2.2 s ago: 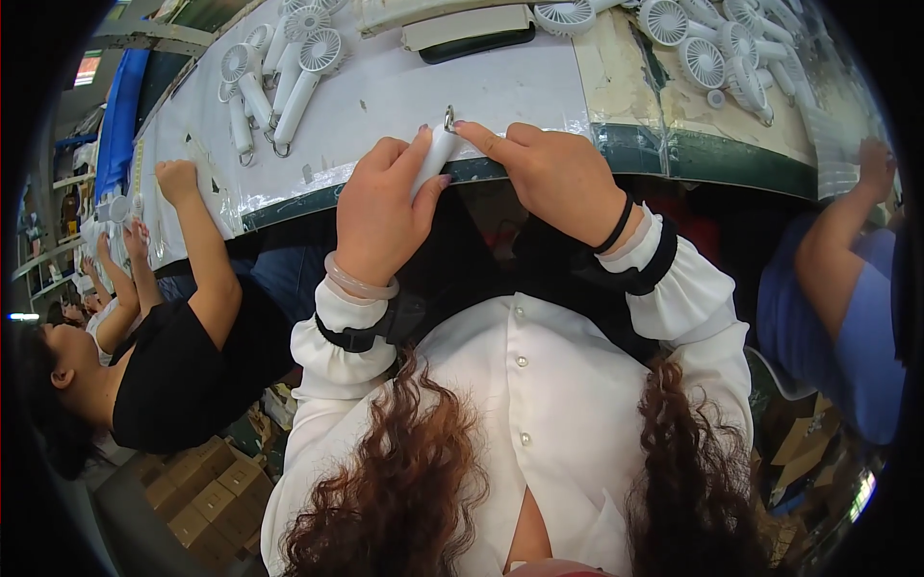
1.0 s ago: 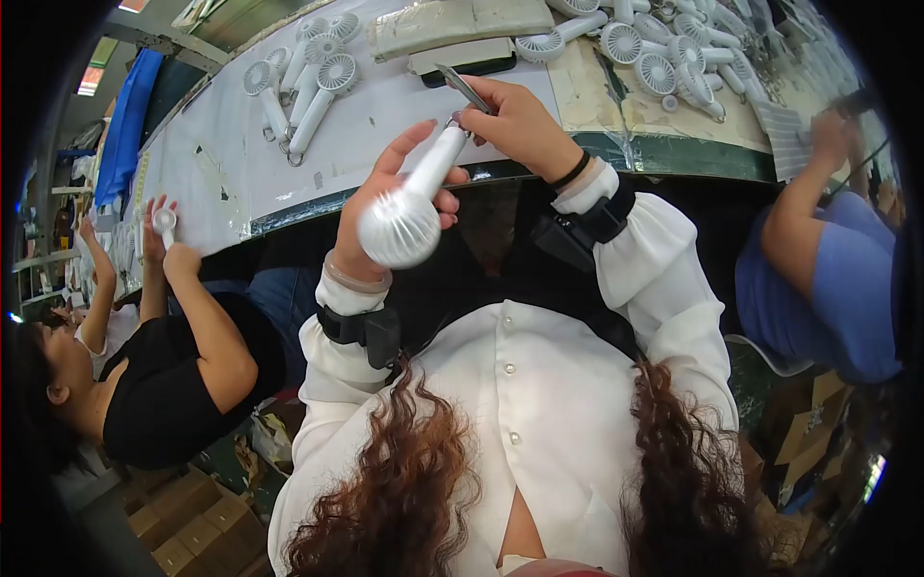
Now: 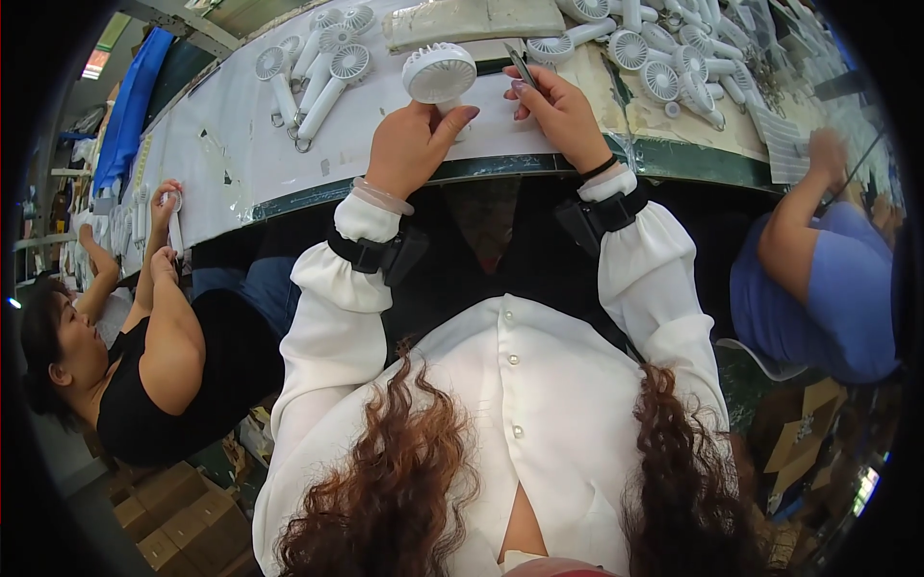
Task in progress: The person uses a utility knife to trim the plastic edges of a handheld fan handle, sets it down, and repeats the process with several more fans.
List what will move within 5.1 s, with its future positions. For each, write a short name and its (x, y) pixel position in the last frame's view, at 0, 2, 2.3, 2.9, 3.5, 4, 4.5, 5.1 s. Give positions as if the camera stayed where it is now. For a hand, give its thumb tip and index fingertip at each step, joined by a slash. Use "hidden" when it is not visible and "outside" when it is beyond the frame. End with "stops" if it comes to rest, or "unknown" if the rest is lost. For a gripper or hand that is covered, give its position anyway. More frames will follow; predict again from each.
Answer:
white handheld fan: (443, 92) (459, 89) (456, 92) (480, 94) (204, 139) (182, 109) stops
white handheld fan: (280, 88) (280, 88) (280, 88) (280, 88) (280, 88) (280, 88) (274, 88) (254, 77)
metal utility knife: (523, 71) hidden (527, 68) (553, 83) (539, 73) (544, 81) (531, 71) (531, 74)
left hand: (474, 112)/(449, 116) (477, 121)/(439, 121) (476, 138)/(436, 122) (493, 121)/(477, 103) (225, 134)/(231, 139) (251, 85)/(247, 92) (273, 82)/(262, 93) (287, 68)/(287, 88)

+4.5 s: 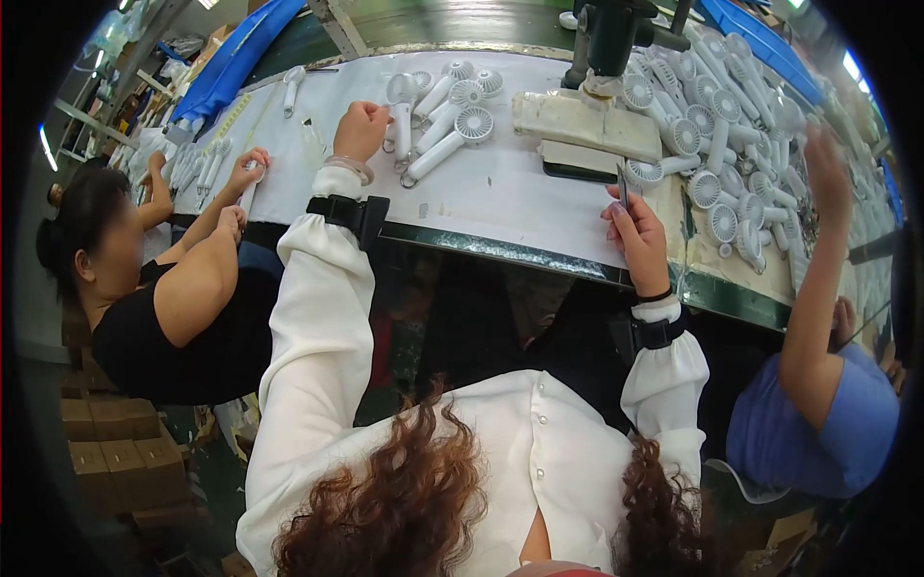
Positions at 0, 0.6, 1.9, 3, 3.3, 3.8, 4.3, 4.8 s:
white handheld fan: (401, 115) (395, 100) (560, 195) (546, 222) (541, 281) (544, 277) (512, 269) (508, 268)
metal utility knife: (622, 188) (621, 190) (628, 187) (602, 190) (573, 207) (571, 209) (562, 223) (562, 250)
left hand: (395, 106)/(378, 110) (417, 101)/(408, 119) (568, 216)/(558, 208) (558, 239)/(552, 220) (540, 277)/(551, 260) (533, 285)/(527, 242) (501, 280)/(501, 228) (492, 281)/(494, 232)
right hand: (616, 208)/(606, 189) (615, 207)/(606, 189) (621, 202)/(608, 190) (596, 209)/(585, 199) (571, 221)/(565, 214) (571, 222)/(564, 215) (580, 244)/(563, 214) (560, 262)/(535, 233)

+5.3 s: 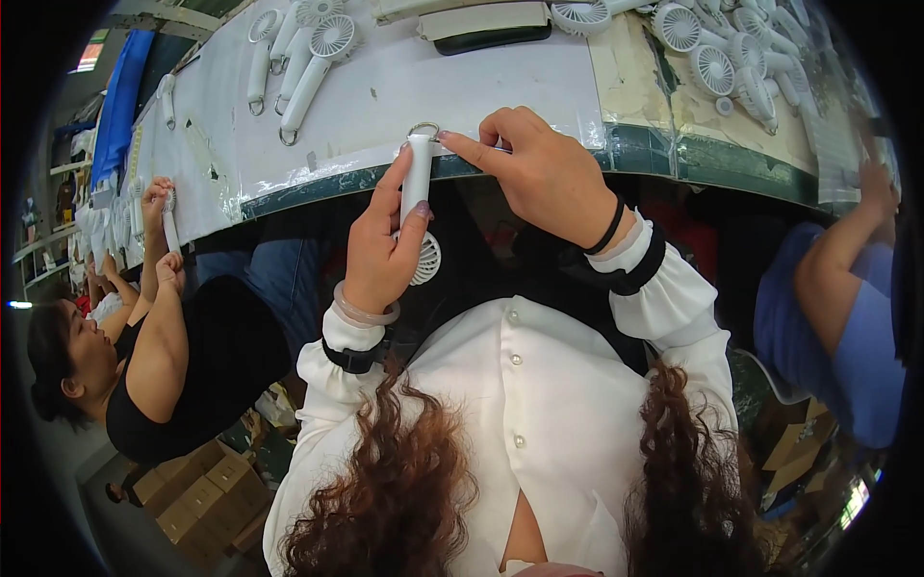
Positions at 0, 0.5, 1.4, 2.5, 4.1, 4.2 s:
metal utility knife: (497, 146) (488, 149) (486, 149) (494, 161) (487, 163) (486, 164)
right hand: (501, 159)/(446, 139) (496, 159)/(442, 141) (494, 165)/(441, 143) (503, 179)/(448, 150) stops

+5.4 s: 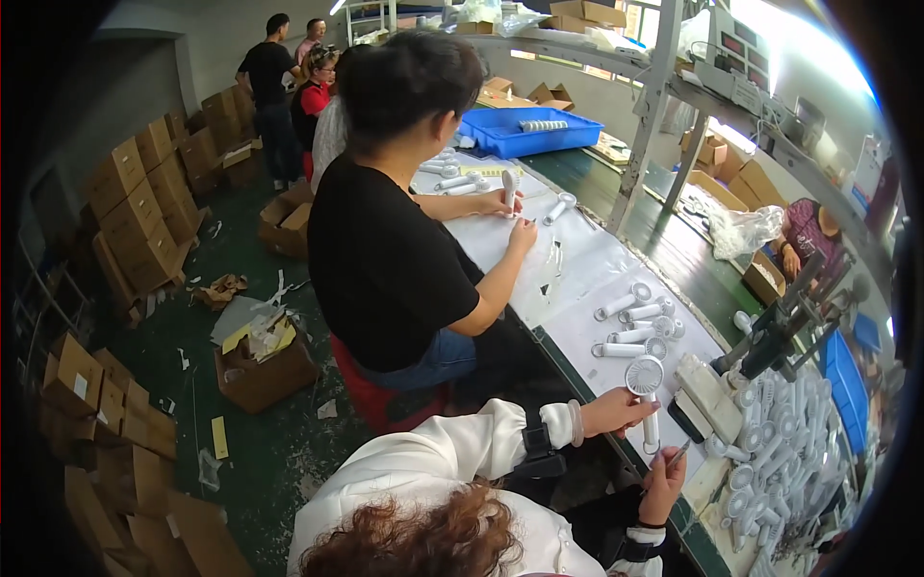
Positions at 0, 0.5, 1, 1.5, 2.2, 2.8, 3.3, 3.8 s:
white handheld fan: (648, 401) (681, 424) (683, 434) (648, 415) (666, 403) (667, 412) (663, 418) (672, 401)
metal utility knife: (677, 456) (680, 450) (708, 458) stops
left hand: (657, 405)/(653, 412) (671, 439)/(668, 427) (667, 451)/(663, 438) (655, 440)/(658, 428) (662, 426)/(647, 411) (662, 433)/(656, 421) (655, 440)/(658, 425) (669, 424)/(650, 409)
right hand: (664, 452)/(662, 448) (687, 449)/(686, 444) (700, 462)/(696, 457) (692, 454)/(689, 447) stops

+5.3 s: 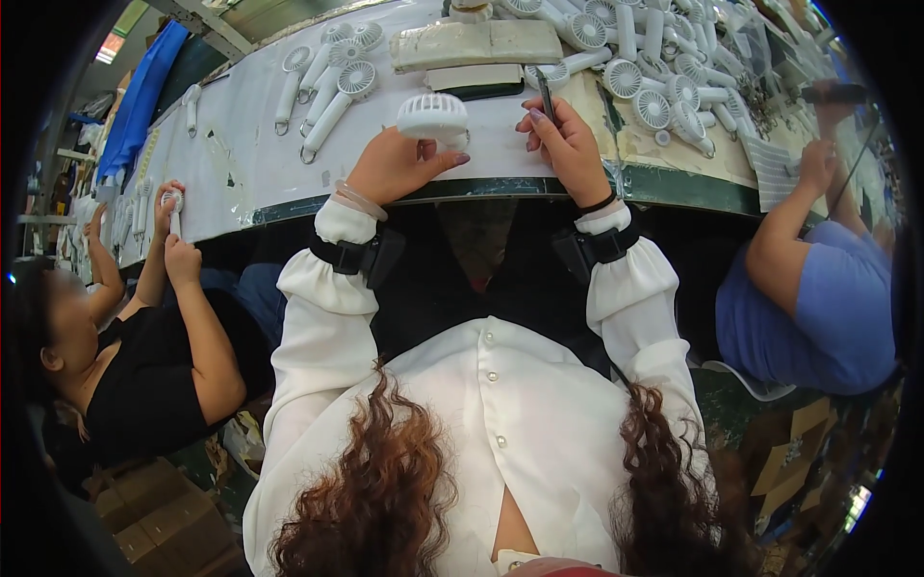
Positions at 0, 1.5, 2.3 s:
white handheld fan: (439, 127) (494, 219) (425, 218)
metal utility knife: (546, 98) (513, 124) (463, 152)
left hand: (463, 162)/(436, 153) (475, 215)/(491, 188) (431, 235)/(426, 190)
right hand: (533, 117)/(521, 107) (502, 144)/(500, 131) (485, 164)/(467, 143)

